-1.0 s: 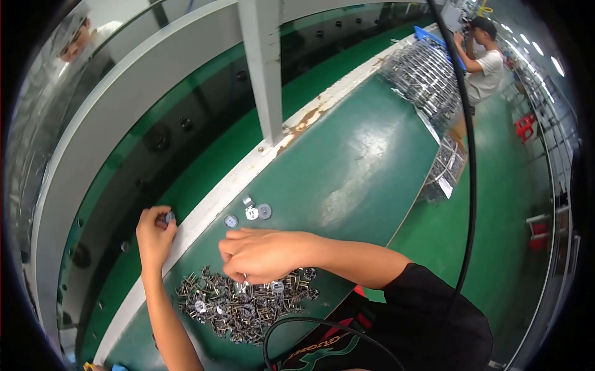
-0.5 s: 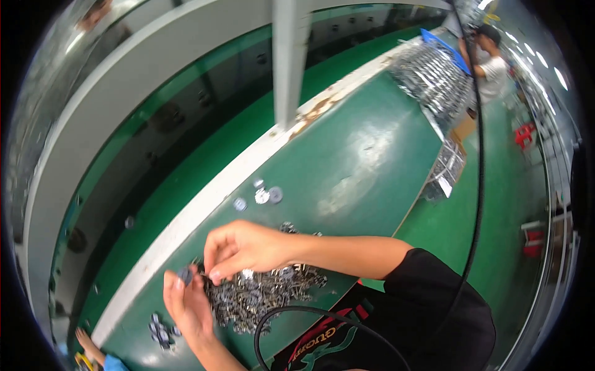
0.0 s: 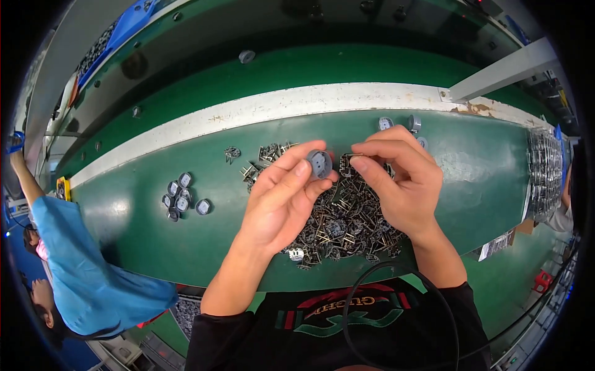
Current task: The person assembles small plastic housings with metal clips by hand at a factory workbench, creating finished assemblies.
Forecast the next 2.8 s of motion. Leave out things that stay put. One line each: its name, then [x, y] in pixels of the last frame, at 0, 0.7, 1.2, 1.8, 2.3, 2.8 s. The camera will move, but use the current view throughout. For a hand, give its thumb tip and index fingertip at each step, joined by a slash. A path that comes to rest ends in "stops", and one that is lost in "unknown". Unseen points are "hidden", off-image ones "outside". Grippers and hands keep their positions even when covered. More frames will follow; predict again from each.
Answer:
round gray plastic housing: [319, 164] [334, 188] [330, 176] [263, 23] hidden hidden
small pronged metal clip: [347, 164] [337, 192] [335, 182] hidden hidden hidden
small pronged metal clip: hidden hidden hidden hidden [359, 138] [374, 123]
left hand: [293, 158]/[319, 141] [319, 187]/[339, 167] [326, 176]/[338, 156] [262, 22]/[261, 23] [317, 47]/[312, 45] [339, 84]/[349, 63]
right hand: [354, 164]/[354, 147] [344, 190]/[345, 177] [349, 179]/[342, 162] [379, 172]/[382, 171] [364, 134]/[364, 137] [373, 134]/[367, 116]

